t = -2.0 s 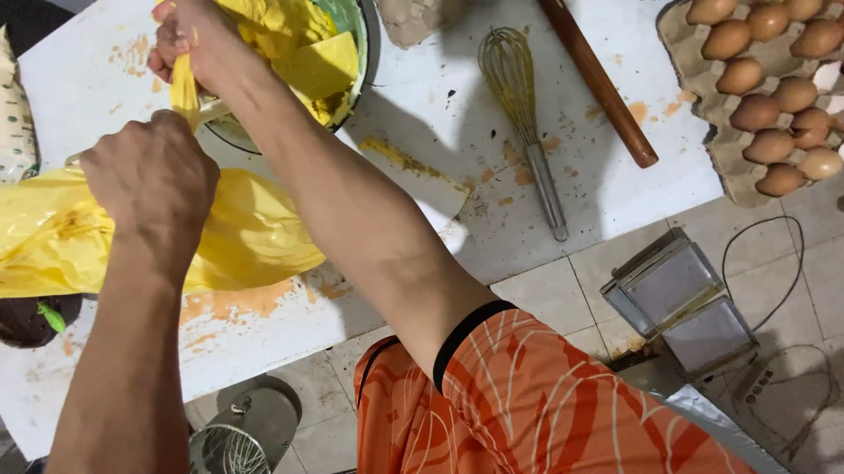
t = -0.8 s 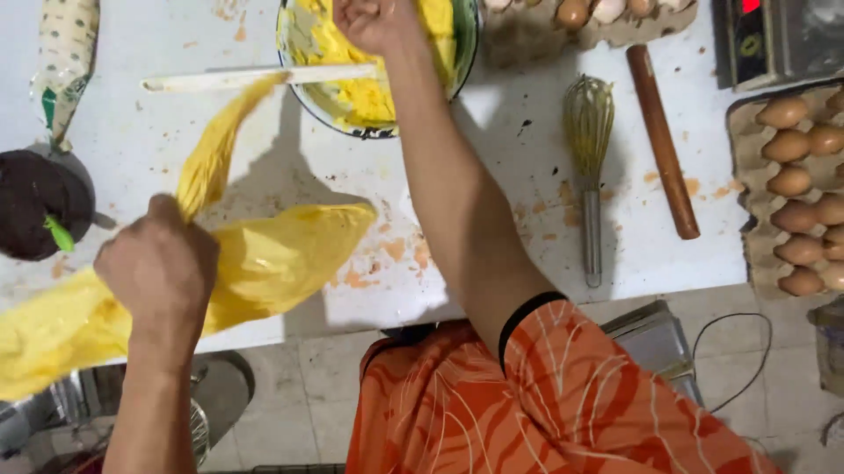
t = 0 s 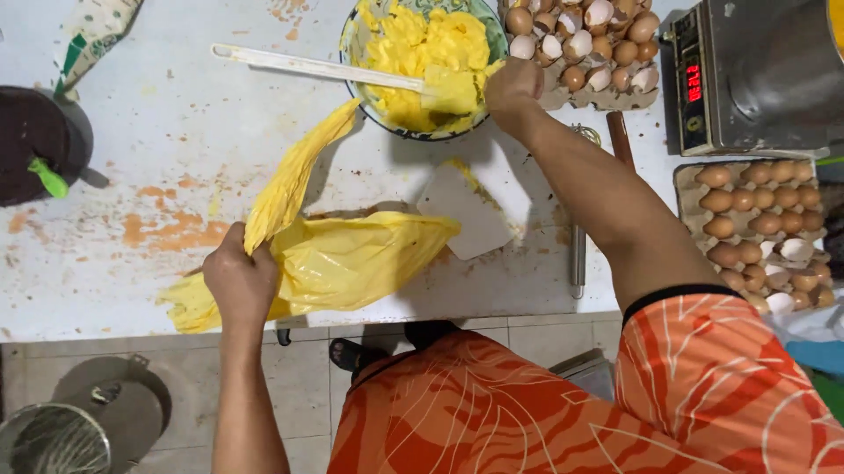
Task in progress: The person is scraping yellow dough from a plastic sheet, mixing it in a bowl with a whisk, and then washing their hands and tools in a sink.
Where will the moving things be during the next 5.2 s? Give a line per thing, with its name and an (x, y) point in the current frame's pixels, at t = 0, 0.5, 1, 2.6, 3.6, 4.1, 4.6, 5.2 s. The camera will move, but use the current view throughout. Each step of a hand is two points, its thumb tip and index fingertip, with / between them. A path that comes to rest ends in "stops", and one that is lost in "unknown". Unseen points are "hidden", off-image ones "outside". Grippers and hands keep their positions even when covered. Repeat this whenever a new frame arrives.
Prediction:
yellow plastic sheet: (316, 257) (329, 258) (306, 259) (745, 444) outside outside (767, 90) (767, 90)
left hand: (250, 251)/(251, 259) (252, 279)/(254, 288) (240, 290)/(242, 303) outside outside outside outside outside
right hand: (523, 106)/(516, 105) (522, 117)/(527, 113) (462, 153)/(463, 148) outside outside outside outside (782, 300)/(782, 270)

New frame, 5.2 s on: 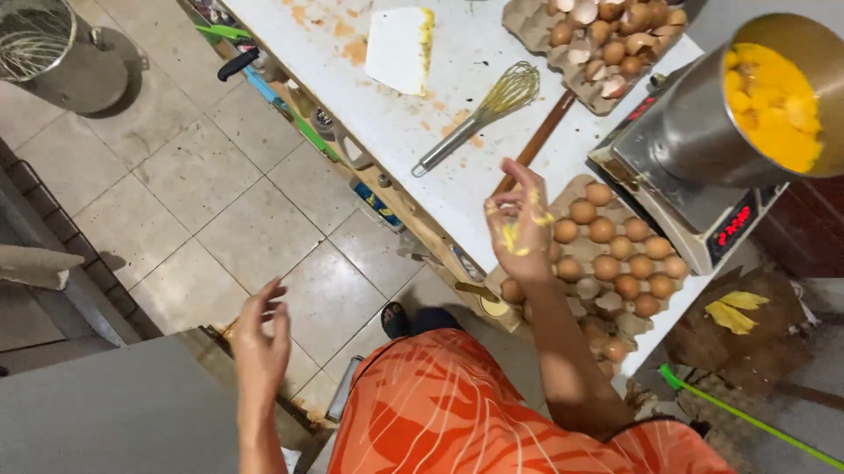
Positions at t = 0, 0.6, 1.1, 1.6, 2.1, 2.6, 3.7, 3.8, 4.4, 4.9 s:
left hand: (283, 308)/(280, 282) (192, 150)/(196, 132) outside outside outside outside outside outside outside outside
right hand: (493, 201)/(508, 163) (422, 9)/(427, 9) outside/(448, 5) outside outside outside outside outside outside outside

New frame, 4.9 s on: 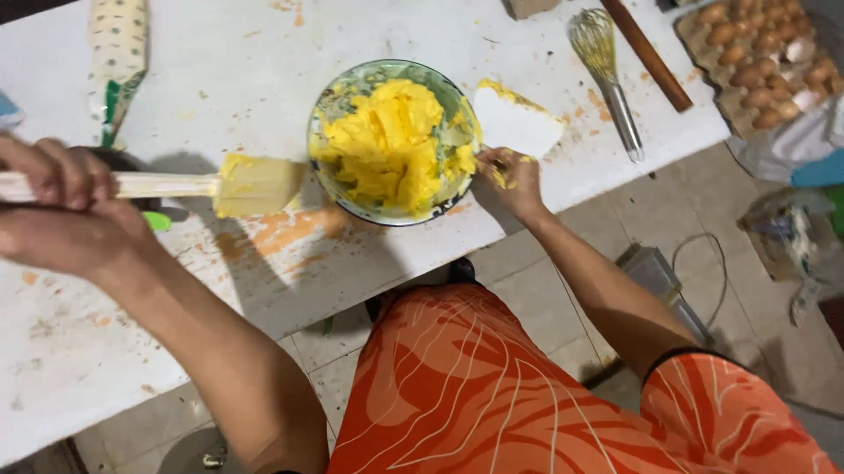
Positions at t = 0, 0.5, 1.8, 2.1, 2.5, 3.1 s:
white long-handled spatula: (139, 186) (161, 206) (107, 34) (167, 42) (134, 50) (461, 85)
left hand: outside/(27, 192) (15, 210)/(75, 225) (10, 10)/outside outside (139, 15)/outside (485, 108)/(505, 101)
right hand: (482, 164)/(480, 159) (492, 176)/(482, 184) (490, 233)/(477, 190) (522, 244)/(518, 213) (521, 233)/(510, 215) (557, 193)/(534, 195)

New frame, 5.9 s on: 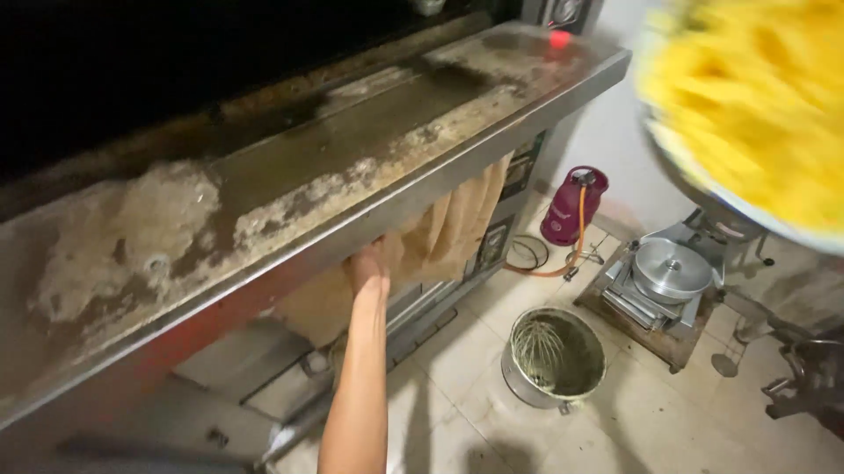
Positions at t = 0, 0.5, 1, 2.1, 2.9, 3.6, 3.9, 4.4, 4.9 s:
green enamel bowl of yellow margarine: (754, 112) (339, 38) (190, 40) hidden hidden hidden hidden hidden hidden
metal oven door: (316, 198) (311, 219) (309, 208) hidden hidden hidden hidden hidden hidden
left hand: (381, 258)/(374, 241) (387, 259)/(391, 259) (387, 286)/(385, 277) (564, 294)/(567, 281) (734, 310)/(733, 310) outside outside outside outside
right hand: (780, 214)/(790, 168) (388, 29)/(371, 39) (687, 289)/(669, 269) (784, 400)/(772, 398) outside outside outside outside outside

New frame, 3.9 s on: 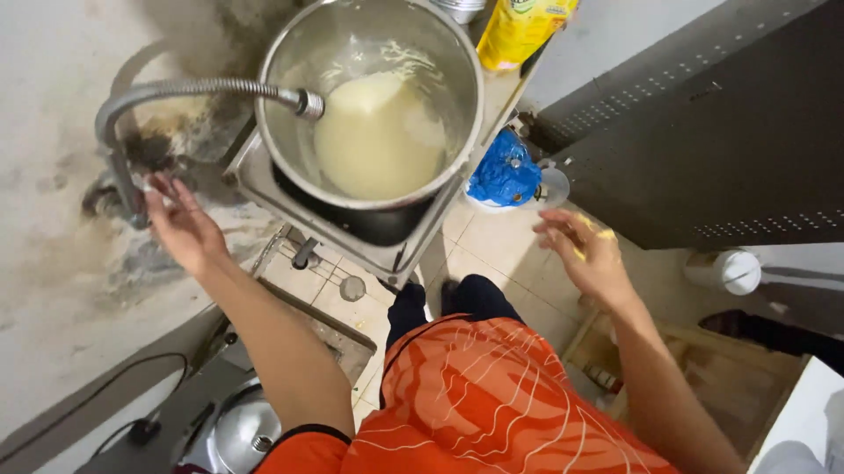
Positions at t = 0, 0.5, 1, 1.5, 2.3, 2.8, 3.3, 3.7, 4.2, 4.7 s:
yellow dish soap pouch: (524, 29) (524, 29) (524, 29) (524, 29) (524, 29) (524, 29) (524, 29) (528, 23) (502, 27) (464, 2)
left hand: (150, 192)/(145, 184) (244, 174)/(257, 171) (344, 126)/(341, 137) (314, 171)/(315, 172) (346, 137)/(329, 145) (354, 126)/(353, 131) (393, 130)/(379, 109) outside outside outside
right hand: (545, 232)/(536, 215) (334, 154)/(341, 150) (346, 147)/(337, 132) (344, 142)/(349, 153) (363, 180)/(325, 147) (330, 115)/(326, 114) (420, 66)/(394, 34) outside outside outside

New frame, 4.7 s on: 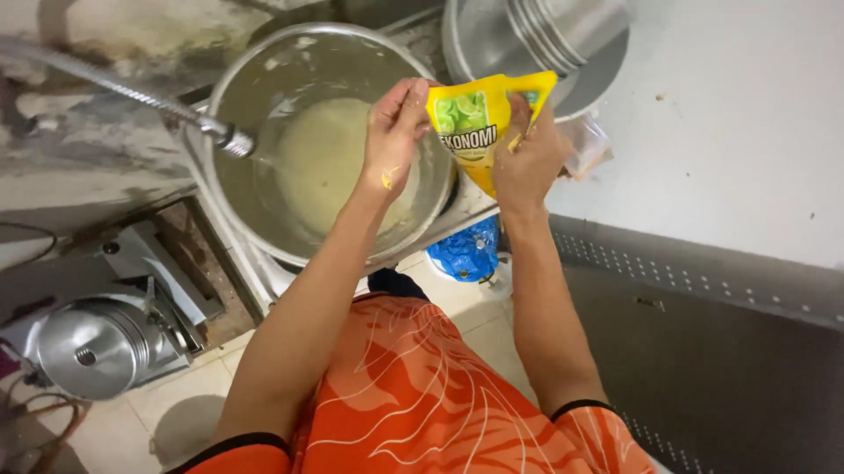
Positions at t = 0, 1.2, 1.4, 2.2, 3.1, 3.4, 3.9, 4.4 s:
yellow dish soap pouch: (481, 129) (437, 155) (438, 155) (434, 155) (516, 161) (538, 151) stops
left hand: (425, 87)/(442, 99) (347, 130)/(370, 118) (347, 131)/(370, 120) (344, 133)/(370, 119) (381, 89)/(391, 103) (373, 103)/(395, 104) (375, 109)/(405, 101) (336, 153)/(346, 168)
right hand: (521, 105)/(519, 97) (401, 130)/(419, 122) (405, 132)/(418, 123) (402, 123)/(415, 125) (564, 157)/(554, 150) (575, 156)/(582, 150) (541, 162)/(572, 142) (320, 148)/(323, 126)

